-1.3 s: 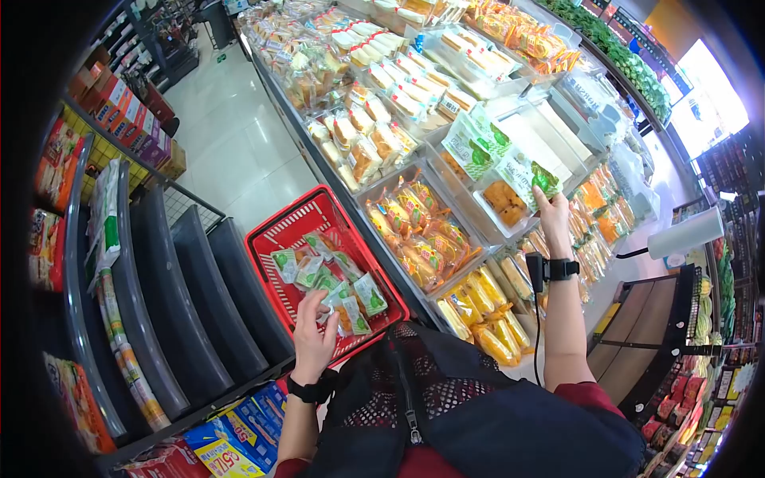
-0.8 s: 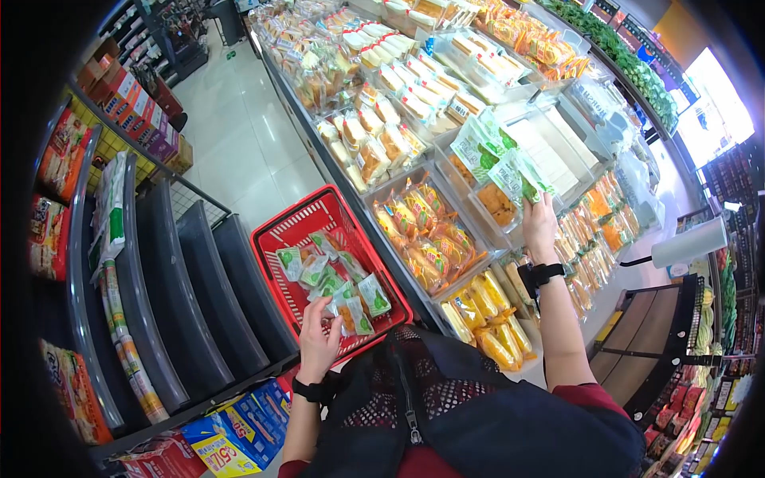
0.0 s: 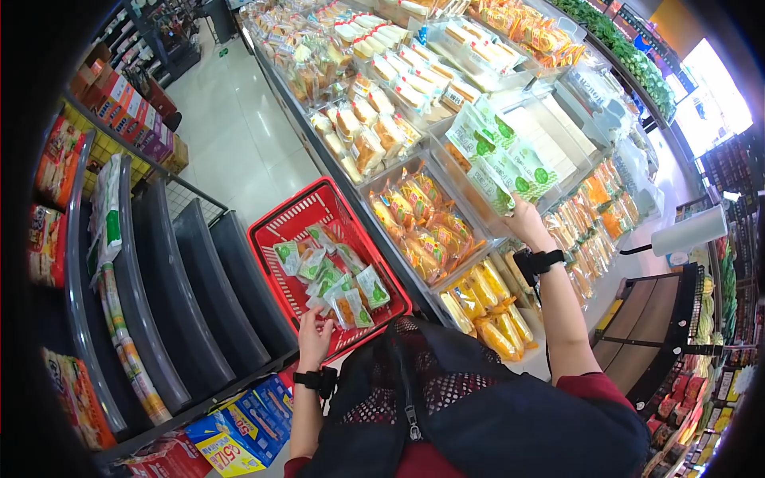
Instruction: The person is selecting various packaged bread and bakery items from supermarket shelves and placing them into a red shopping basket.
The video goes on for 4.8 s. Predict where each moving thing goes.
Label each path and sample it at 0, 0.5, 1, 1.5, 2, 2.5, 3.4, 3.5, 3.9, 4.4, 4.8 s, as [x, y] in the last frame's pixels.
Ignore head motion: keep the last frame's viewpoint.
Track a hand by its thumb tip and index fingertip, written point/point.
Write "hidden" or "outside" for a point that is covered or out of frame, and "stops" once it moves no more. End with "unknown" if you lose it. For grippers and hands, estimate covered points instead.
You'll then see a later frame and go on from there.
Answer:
green and white pastry packet: [349, 308] [349, 308] [340, 299] [342, 279] [537, 162] [541, 103] [527, 117] stops
green and white pastry packet: hidden hidden hidden hidden hidden [347, 305] [347, 305] [347, 305] [347, 303] [306, 311] [352, 295]
left hand: [329, 321]/[321, 307] [345, 321]/[331, 312] [362, 311]/[353, 313] [349, 289]/[350, 270] [337, 276]/[340, 268] [320, 321]/[321, 319] [336, 316]/[323, 314] [335, 313]/[319, 310] [335, 306]/[333, 305] [295, 323]/[295, 324] [322, 288]/[325, 284]
right hand: [501, 218]/[507, 194] [480, 278]/[480, 260] [450, 305]/[448, 293] [364, 307]/[354, 269] [567, 173]/[564, 154] [553, 102]/[549, 99] [528, 289]/[527, 276] [514, 302]/[514, 290] [502, 317]/[504, 307] [398, 302]/[395, 285] [375, 276]/[374, 270]

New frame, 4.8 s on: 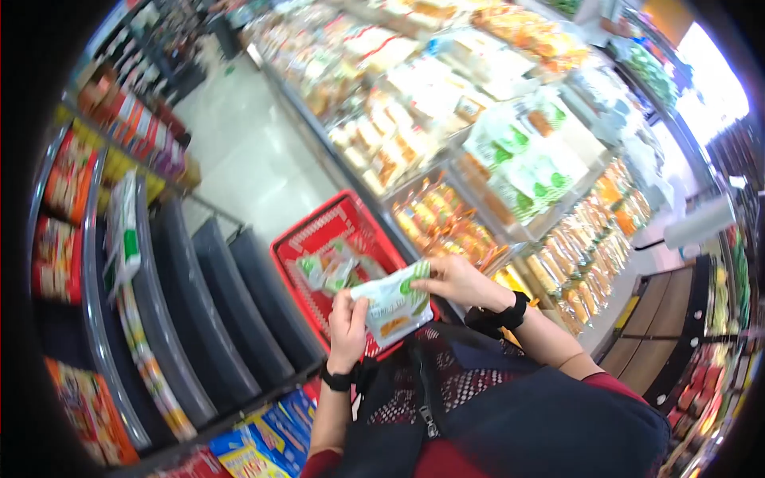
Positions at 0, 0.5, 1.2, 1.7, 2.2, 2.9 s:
green and white pastry packet: [392, 304] [577, 107] [537, 118] [538, 133] stops
green and white pastry packet: [395, 307] [395, 307] [395, 307] [395, 307] [386, 313] [350, 317]
left hand: [361, 300]/[364, 295] [363, 285]/[355, 273] [348, 341]/[342, 335] [358, 333]/[353, 329] [397, 323]/[386, 327] [359, 320]/[365, 318]
right hand: [414, 285]/[411, 279] [597, 114]/[591, 112] [546, 123]/[548, 124] [577, 162]/[576, 155] [525, 310]/[523, 303] [378, 338]/[361, 305]

